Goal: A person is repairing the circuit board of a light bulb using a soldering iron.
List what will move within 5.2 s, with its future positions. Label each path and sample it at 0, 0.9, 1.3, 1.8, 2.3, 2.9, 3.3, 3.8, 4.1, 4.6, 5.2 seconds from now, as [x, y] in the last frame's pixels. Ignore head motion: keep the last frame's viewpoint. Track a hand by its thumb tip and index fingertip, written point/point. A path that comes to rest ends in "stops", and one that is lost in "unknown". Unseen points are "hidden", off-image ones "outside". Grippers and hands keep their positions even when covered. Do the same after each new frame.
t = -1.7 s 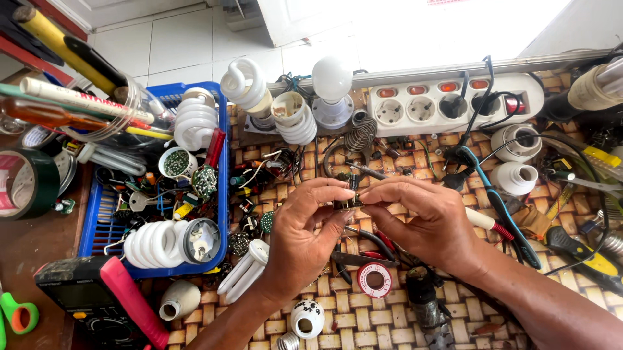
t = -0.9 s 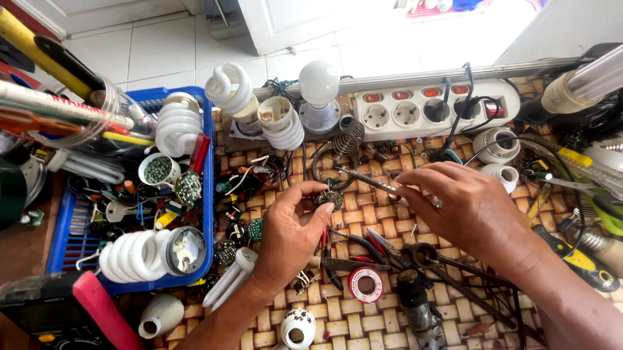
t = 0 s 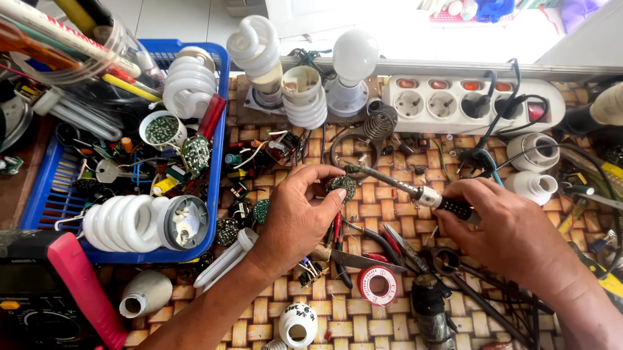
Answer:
soldering iron: [428, 197] [449, 194] [448, 195] [447, 193] [449, 192] [449, 195] [446, 195] [445, 196] [445, 195] [447, 195] [451, 194]
right hand: [441, 220]/[448, 198] [442, 208]/[459, 188] [444, 209]/[458, 188] [441, 207]/[459, 186] [442, 205]/[461, 186] [444, 210]/[461, 190] [441, 211]/[458, 188] [442, 213]/[458, 189] [442, 211]/[457, 188] [442, 211]/[458, 187] [447, 210]/[462, 188]

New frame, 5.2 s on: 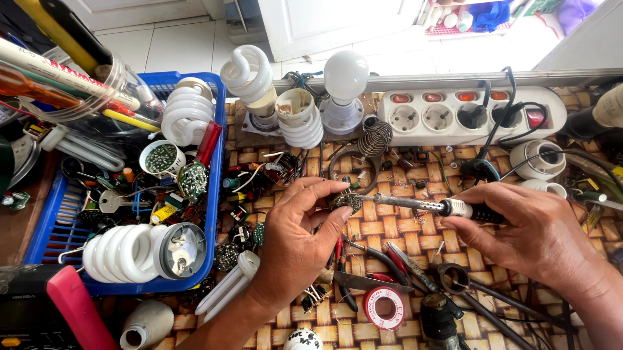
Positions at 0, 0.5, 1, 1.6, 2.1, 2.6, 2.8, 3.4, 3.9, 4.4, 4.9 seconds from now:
right hand: [452, 226]/[465, 202] [451, 224]/[468, 201] [449, 225]/[468, 203] [445, 227]/[465, 206] [445, 231]/[461, 210] [444, 231]/[460, 211] [445, 232]/[461, 212] [447, 230]/[461, 211] [446, 231]/[460, 211] [448, 234]/[465, 215] [446, 241]/[467, 218]

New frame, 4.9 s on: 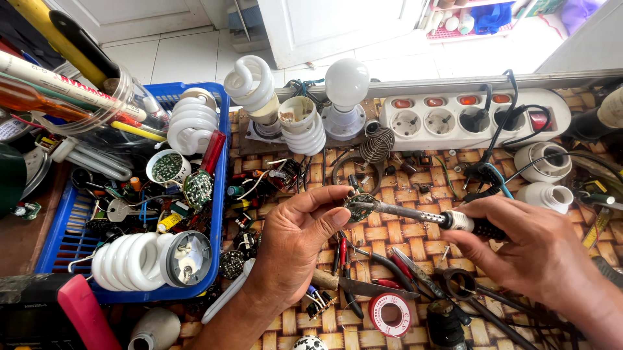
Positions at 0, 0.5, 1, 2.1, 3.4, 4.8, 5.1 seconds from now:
small round green circuit board: [359, 206] [347, 202] [346, 208] [335, 214] [336, 216] [345, 210] [346, 211]
left hand: [347, 216]/[346, 191] [335, 202]/[341, 186] [333, 201]/[344, 191] [345, 225]/[344, 202] [347, 221]/[347, 207] [331, 204]/[343, 194] [333, 207]/[342, 195]
right hand: [450, 243]/[469, 219] [448, 230]/[465, 208] [455, 228]/[470, 208] [453, 233]/[467, 211] [455, 235]/[470, 214] [449, 234]/[462, 213] [448, 234]/[464, 213]

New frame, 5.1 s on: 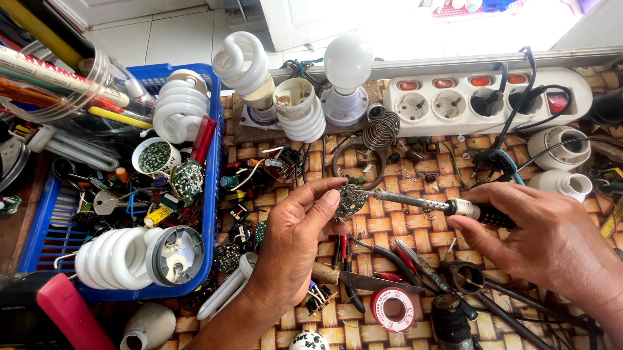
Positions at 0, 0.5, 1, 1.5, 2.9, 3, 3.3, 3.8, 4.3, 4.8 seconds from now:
right hand: [457, 224]/[473, 202] [455, 230]/[474, 207] [454, 230]/[474, 208] [457, 232]/[469, 207] [458, 233]/[480, 212] stops

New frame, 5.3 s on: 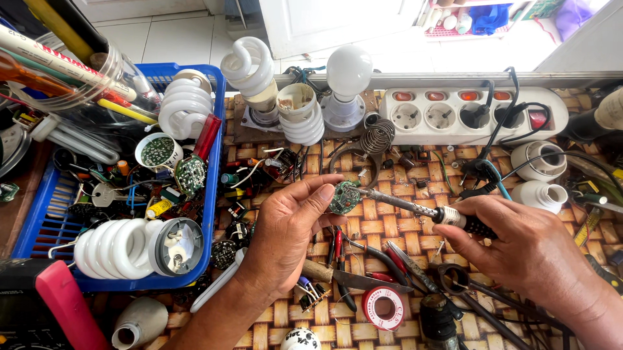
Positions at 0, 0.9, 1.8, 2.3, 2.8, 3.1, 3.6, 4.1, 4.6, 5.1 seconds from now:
left hand: [331, 190]/[343, 181] [335, 195]/[343, 183] [334, 195]/[340, 186] [333, 194]/[341, 185] [333, 194]/[341, 187] [335, 198]/[339, 186] [336, 200]/[336, 185] [331, 201]/[330, 187] stops
right hand: [442, 233]/[463, 212] [445, 236]/[464, 216] [445, 234]/[465, 215] [444, 235]/[465, 215] [446, 236]/[465, 215] [447, 234]/[468, 216] [443, 239]/[465, 218] [439, 242]/[458, 222] stops

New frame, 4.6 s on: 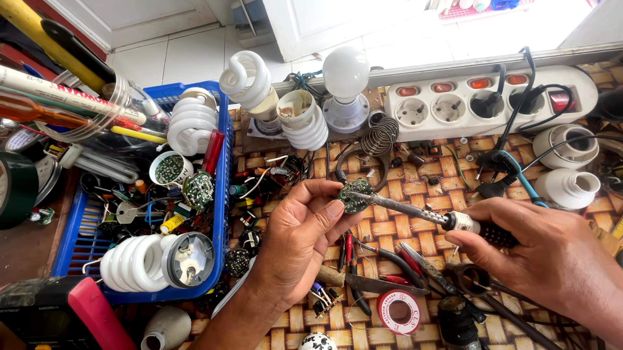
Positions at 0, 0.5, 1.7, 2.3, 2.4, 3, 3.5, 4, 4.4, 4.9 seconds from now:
soldering iron: [459, 224] [458, 224] [447, 228] [446, 229] stops
left hand: [339, 207]/[337, 192] [339, 209]/[335, 194] [332, 204]/[328, 193] [333, 202]/[327, 190] [333, 202]/[326, 191] [331, 201]/[325, 190] [328, 200]/[323, 190] [328, 201]/[325, 190] [330, 203]/[325, 191] [333, 204]/[324, 192]
right hand: [457, 241]/[473, 221] [456, 242]/[472, 220] [441, 244]/[463, 224] [439, 246]/[462, 227] [441, 246]/[463, 228] [440, 243]/[464, 224] [440, 245]/[463, 226] stops

